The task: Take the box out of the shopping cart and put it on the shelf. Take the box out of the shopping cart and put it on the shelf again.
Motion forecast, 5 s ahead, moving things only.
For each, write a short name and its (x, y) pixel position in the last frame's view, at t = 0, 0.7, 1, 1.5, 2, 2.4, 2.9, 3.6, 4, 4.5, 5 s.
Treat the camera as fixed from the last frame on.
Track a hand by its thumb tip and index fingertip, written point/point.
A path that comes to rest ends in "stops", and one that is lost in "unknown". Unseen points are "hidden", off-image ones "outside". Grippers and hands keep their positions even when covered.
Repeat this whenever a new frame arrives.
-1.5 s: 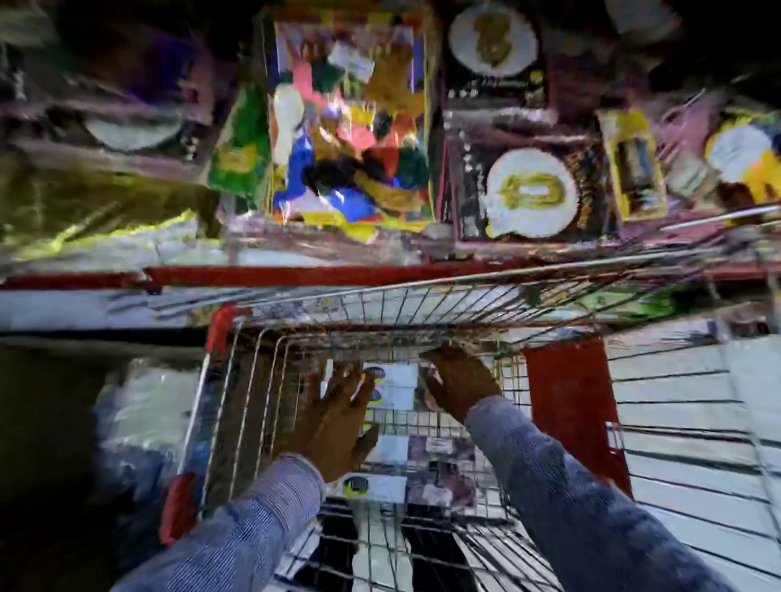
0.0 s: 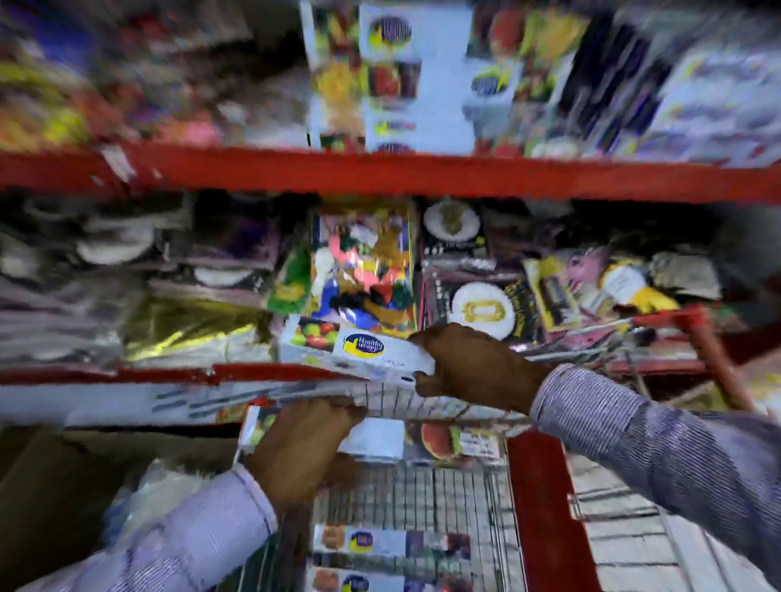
light blue wrap box with fruit pictures: (397, 359) (457, 72) (439, 97) (445, 76) (445, 86) stops
light blue wrap box with watermelon picture: (373, 439) (423, 162) (420, 158) (439, 106) (447, 116) stops
light blue wrap box with orange food picture: (390, 542) (390, 542) (390, 542) (390, 542) (390, 542) (390, 542) (390, 542) (393, 540) (407, 508) (402, 434) (427, 183)
light blue wrap box with purple end: (388, 581) (388, 581) (388, 581) (388, 581) (388, 581) (388, 581) (388, 581) (375, 574) (394, 587) (385, 510) (430, 313)
left hand: (360, 481)/(365, 424) (399, 179)/(410, 117) (402, 169)/(410, 118) (434, 108)/(426, 64) (425, 123)/(421, 91) (435, 194)/(445, 109) (377, 434)/(362, 372) (355, 568)/(363, 526) (363, 590)/(369, 562) (366, 532)/(369, 493) (379, 344)/(379, 272)
right hand: (414, 382)/(417, 355) (470, 69)/(476, 49) (450, 96)/(447, 61) (479, 33)/(482, 50) (518, 96)/(486, 84) (490, 136)/(501, 60) (432, 401)/(442, 347) (407, 547)/(395, 517) (425, 524)/(415, 495) (412, 453)/(411, 414) (452, 218)/(456, 193)

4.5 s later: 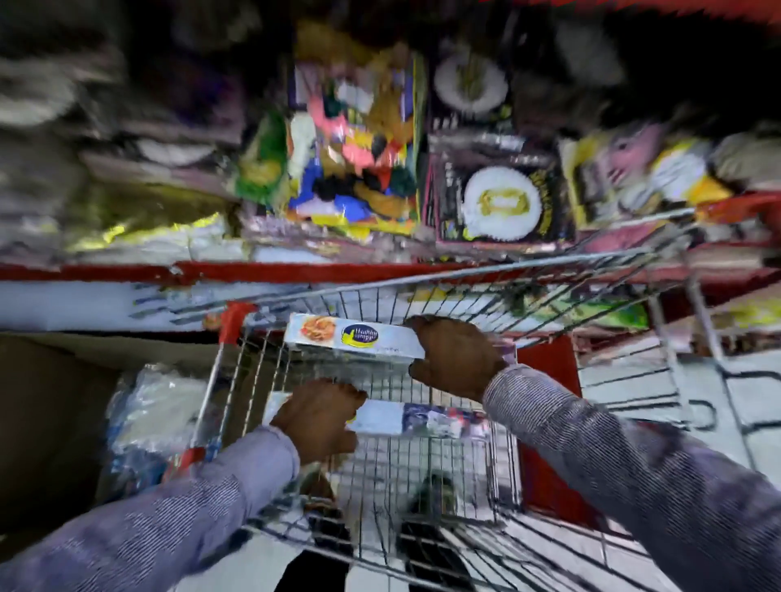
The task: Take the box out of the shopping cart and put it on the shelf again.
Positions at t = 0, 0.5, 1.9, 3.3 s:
light blue wrap box with orange food picture: (398, 342) outside outside outside
light blue wrap box with purple end: (378, 417) (469, 85) outside outside
left hand: (357, 439)/(362, 401) (359, 188)/(363, 79) outside outside
right hand: (409, 362)/(409, 321) outside outside outside

